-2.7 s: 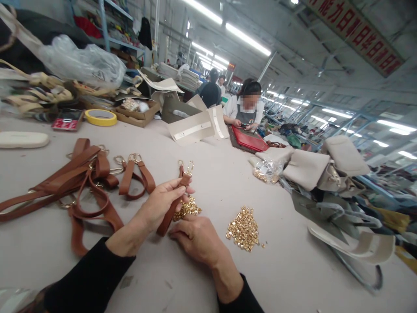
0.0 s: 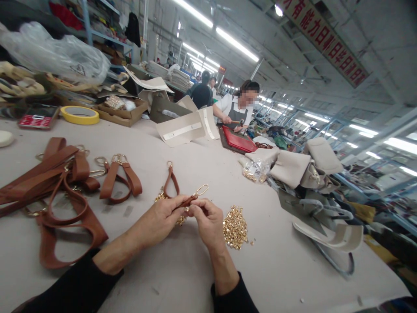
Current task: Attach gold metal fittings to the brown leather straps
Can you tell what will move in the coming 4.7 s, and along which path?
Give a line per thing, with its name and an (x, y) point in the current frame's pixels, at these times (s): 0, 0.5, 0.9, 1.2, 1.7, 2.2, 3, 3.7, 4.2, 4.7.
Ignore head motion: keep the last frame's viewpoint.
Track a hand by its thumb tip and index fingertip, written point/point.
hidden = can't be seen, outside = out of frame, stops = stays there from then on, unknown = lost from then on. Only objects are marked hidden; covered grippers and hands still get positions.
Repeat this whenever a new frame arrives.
brown leather loop strap with gold clasp: (185, 203) (186, 206) (184, 212) (179, 224) (247, 282) (236, 281) (208, 231) (209, 233) (218, 237) (268, 266)
left hand: (190, 208)/(201, 200) (191, 210)/(200, 200) (193, 208)/(198, 197) (197, 212)/(200, 202) (251, 308)/(255, 277) (235, 301)/(246, 289) (213, 234)/(215, 238) (214, 237)/(219, 239) unknown
right hand: (193, 207)/(189, 205) (192, 207)/(195, 208) (203, 203)/(210, 201) (222, 243)/(222, 232) unknown

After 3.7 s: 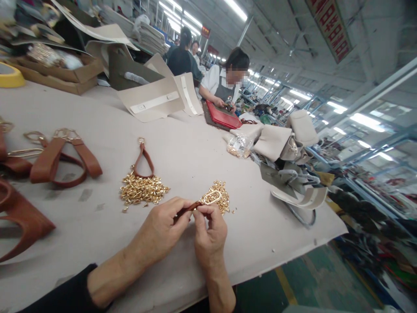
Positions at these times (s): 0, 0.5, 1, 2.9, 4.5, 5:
brown leather loop strap with gold clasp: (188, 209) (191, 210) (243, 229) (277, 228) stops
brown leather loop strap with gold clasp: (143, 162) (143, 162) (143, 162) hidden (146, 226) (148, 230)
right hand: (200, 213)/(198, 214) (204, 215)/(198, 212) (269, 218)/(257, 212) (167, 209)/(164, 205) (188, 204)/(194, 197) (239, 216)/(233, 207)

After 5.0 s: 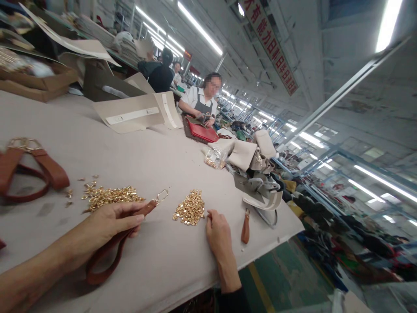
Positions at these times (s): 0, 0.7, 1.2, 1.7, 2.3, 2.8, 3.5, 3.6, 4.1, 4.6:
brown leather loop strap with gold clasp: (119, 241) (123, 235) (128, 222) (131, 217) (135, 218) (137, 217) (142, 220) (144, 219) (136, 221) (142, 221)
left hand: (148, 215)/(151, 208) (150, 216)/(154, 216) (147, 213)/(147, 221) (147, 213)/(151, 214) (148, 214)/(151, 217) (145, 216)/(151, 220) (146, 218)/(155, 221) (148, 220)/(156, 221) (151, 219)/(149, 225) (142, 222)/(137, 227)
right hand: (212, 221)/(207, 213) (216, 217)/(209, 219) (198, 219)/(195, 217) (151, 221)/(135, 217) (157, 215)/(145, 212) (154, 215)/(148, 217) (154, 215)/(165, 205) (155, 216)/(163, 208) (151, 220)/(155, 215) (143, 226)/(142, 217)

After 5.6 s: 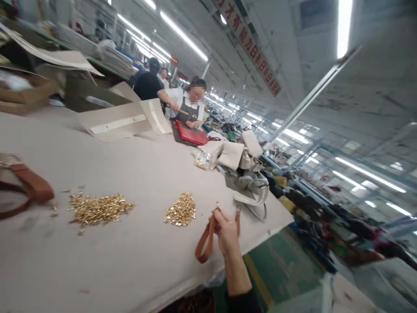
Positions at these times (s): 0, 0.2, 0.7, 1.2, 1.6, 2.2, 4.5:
brown leather loop strap with gold clasp: (207, 238) (235, 227) (226, 209) stops
brown leather loop strap with gold clasp: outside outside outside outside (37, 236) (67, 234) (73, 256)
right hand: (215, 209)/(211, 216) (234, 208)/(234, 213) (155, 236)/(145, 232) (89, 234)/(88, 241) (93, 228)/(86, 235) (111, 207)/(114, 207) (169, 220)/(160, 220)

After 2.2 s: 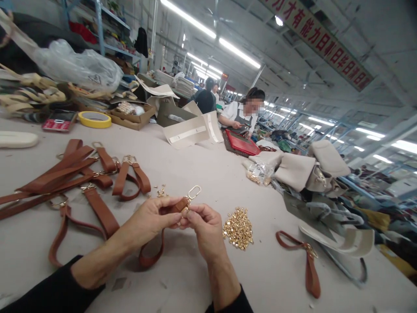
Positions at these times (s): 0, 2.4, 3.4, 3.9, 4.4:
brown leather loop strap with gold clasp: (160, 228) (161, 250) (169, 233) (168, 236) (164, 241)
left hand: (188, 215)/(189, 202) (188, 226)/(190, 224) (185, 228)/(190, 232) (185, 231)/(191, 235) (191, 232)/(191, 236)
right hand: (188, 212)/(188, 211) (226, 236)/(218, 232) (197, 232)/(188, 238) (197, 232)/(191, 236) (195, 231)/(199, 229)

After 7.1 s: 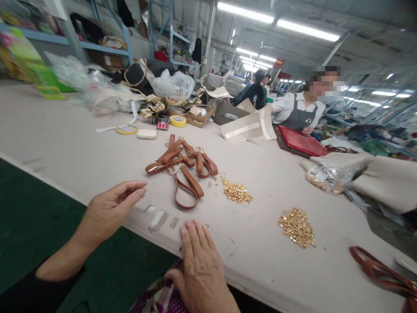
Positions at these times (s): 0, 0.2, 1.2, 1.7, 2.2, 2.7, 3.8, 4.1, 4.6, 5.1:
left hand: (148, 191)/(145, 186) (132, 201)/(130, 199) (156, 210)/(167, 198) (160, 207)/(168, 201) (157, 210)/(165, 204) (157, 209)/(167, 204) (153, 214)/(158, 213) (155, 211)/(162, 204) (158, 211)/(167, 207) (155, 214)/(165, 207)
right hand: (164, 272)/(180, 229) (136, 261)/(154, 217) (171, 253)/(172, 235) (171, 255)/(172, 235) (173, 255)/(172, 235) (173, 254)/(172, 234) (173, 255)/(173, 235) (174, 253)/(173, 235) stops

